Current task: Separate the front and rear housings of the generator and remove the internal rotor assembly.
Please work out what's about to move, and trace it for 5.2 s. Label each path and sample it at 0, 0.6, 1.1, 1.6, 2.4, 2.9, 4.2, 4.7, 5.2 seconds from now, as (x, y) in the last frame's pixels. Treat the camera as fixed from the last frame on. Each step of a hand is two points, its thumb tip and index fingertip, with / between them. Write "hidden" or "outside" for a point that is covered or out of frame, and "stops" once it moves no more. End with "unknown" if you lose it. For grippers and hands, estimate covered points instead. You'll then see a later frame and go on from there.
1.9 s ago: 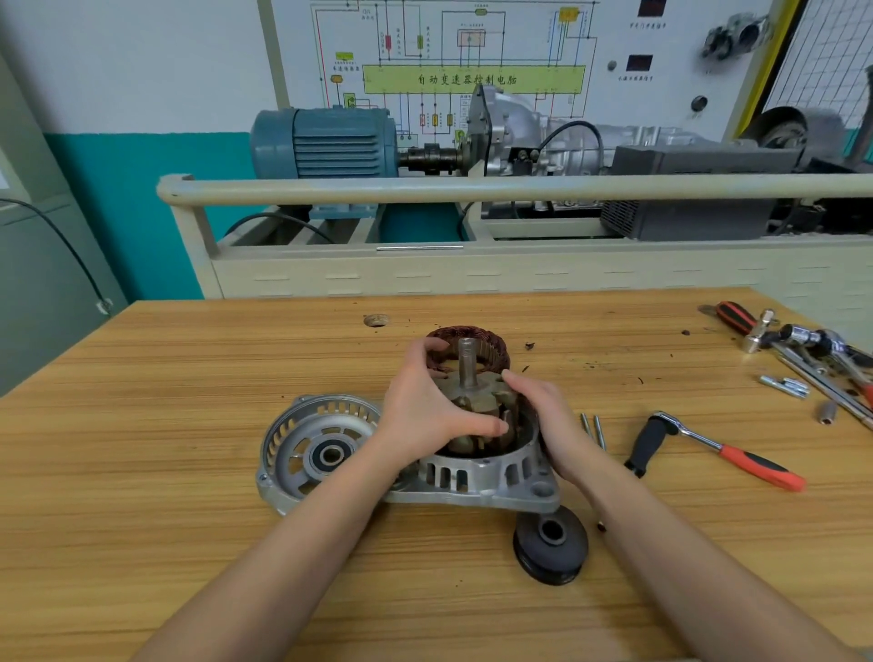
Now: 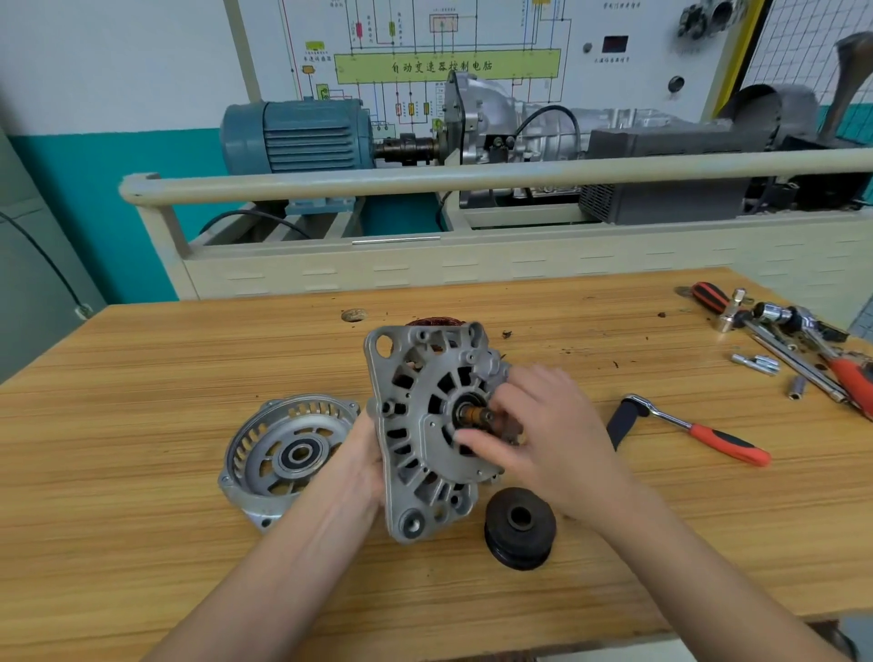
silver slotted rear generator housing: (436, 426) (435, 443) (456, 465) (443, 474) (440, 452) (438, 432) (445, 450) stops
claw-pole rotor with shaft: (471, 415) (478, 426) (475, 436) (472, 445) (461, 429) (460, 414) (457, 451) (460, 461) (460, 462)
left hand: (429, 392)/(439, 410) (432, 406)/(443, 432) unknown
right hand: (459, 428)/(497, 419) (456, 424)/(497, 427) (400, 377)/(389, 366) (389, 365)/(393, 364) (409, 341)/(420, 351) (426, 329)/(437, 338) (447, 473)/(464, 361) (450, 485)/(468, 362) (442, 473)/(485, 362)

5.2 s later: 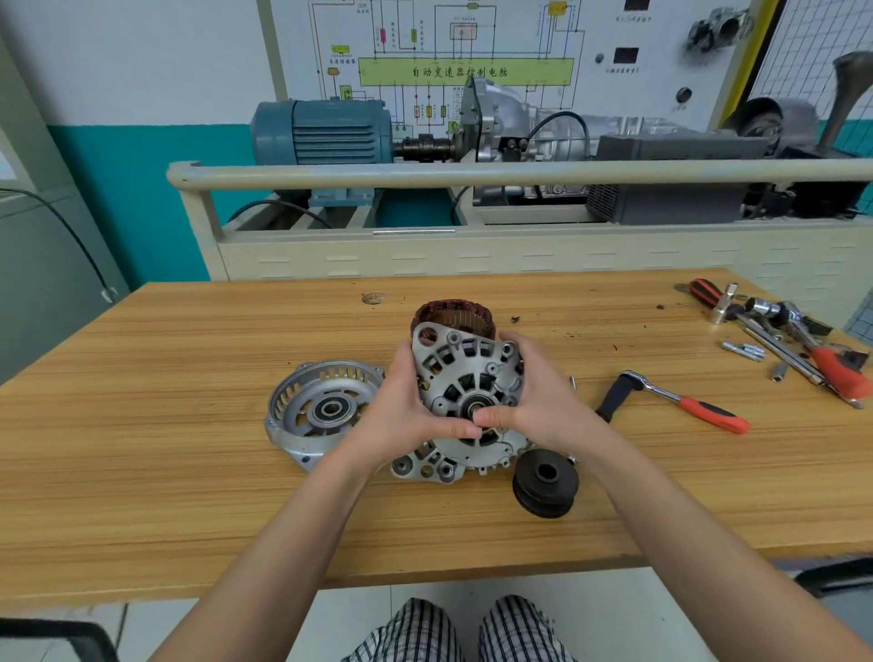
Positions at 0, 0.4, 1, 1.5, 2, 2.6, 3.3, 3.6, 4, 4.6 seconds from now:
silver slotted rear generator housing: (465, 403) (464, 400) (469, 400) (464, 400) (466, 400) (464, 387) (462, 371) (468, 389) (484, 399) (485, 408)
claw-pole rotor with shaft: (476, 411) (478, 408) hidden hidden hidden hidden (455, 331) (461, 348) (479, 354) (480, 363)
left hand: (482, 430)/(443, 348) (488, 426)/(443, 351) (500, 415)/(442, 348) (476, 405)/(441, 347) (475, 399)/(442, 353) (452, 324)/(458, 329) (407, 320)/(448, 330) (433, 349)/(462, 353) (448, 363)/(476, 365) (450, 375)/(472, 376)
right hand: (460, 418)/(498, 331) (463, 419)/(499, 329) (481, 411)/(493, 328) (459, 423)/(495, 325) (463, 423)/(498, 335) (467, 412)/(493, 326) (459, 409)/(481, 343) (468, 431)/(489, 373) (484, 436)/(506, 390) (482, 305)/(475, 311)

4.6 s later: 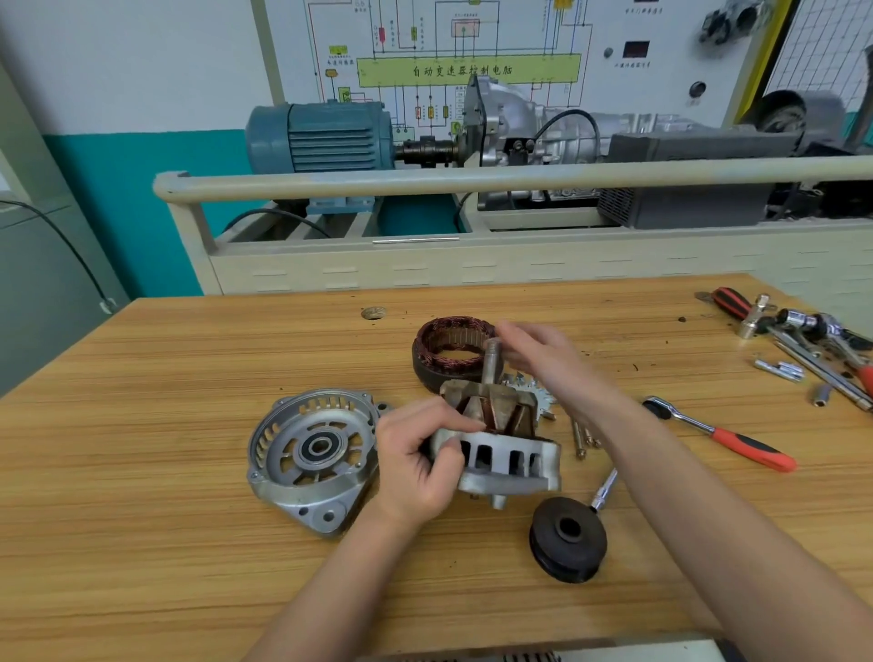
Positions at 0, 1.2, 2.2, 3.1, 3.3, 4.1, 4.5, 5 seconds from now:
silver slotted rear generator housing: (496, 460) (478, 494) (487, 498) (486, 491) (482, 492) (487, 486) stops
claw-pole rotor with shaft: (490, 405) (467, 439) (481, 443) (481, 438) (478, 437) (485, 430) (489, 427) (493, 436)
left hand: (455, 420)/(481, 420) (522, 541)/(398, 402) (519, 531)/(409, 402) (509, 515)/(425, 388) (506, 514)/(438, 391) (504, 502)/(445, 394) (508, 501)/(449, 388) (502, 529)/(450, 385)
right hand: (491, 332)/(483, 335) (437, 325)/(446, 344) (514, 403)/(495, 404) (506, 384)/(495, 399) (500, 382)/(479, 395) (508, 395)/(494, 396) (513, 397)/(495, 393) (545, 348)/(503, 367)

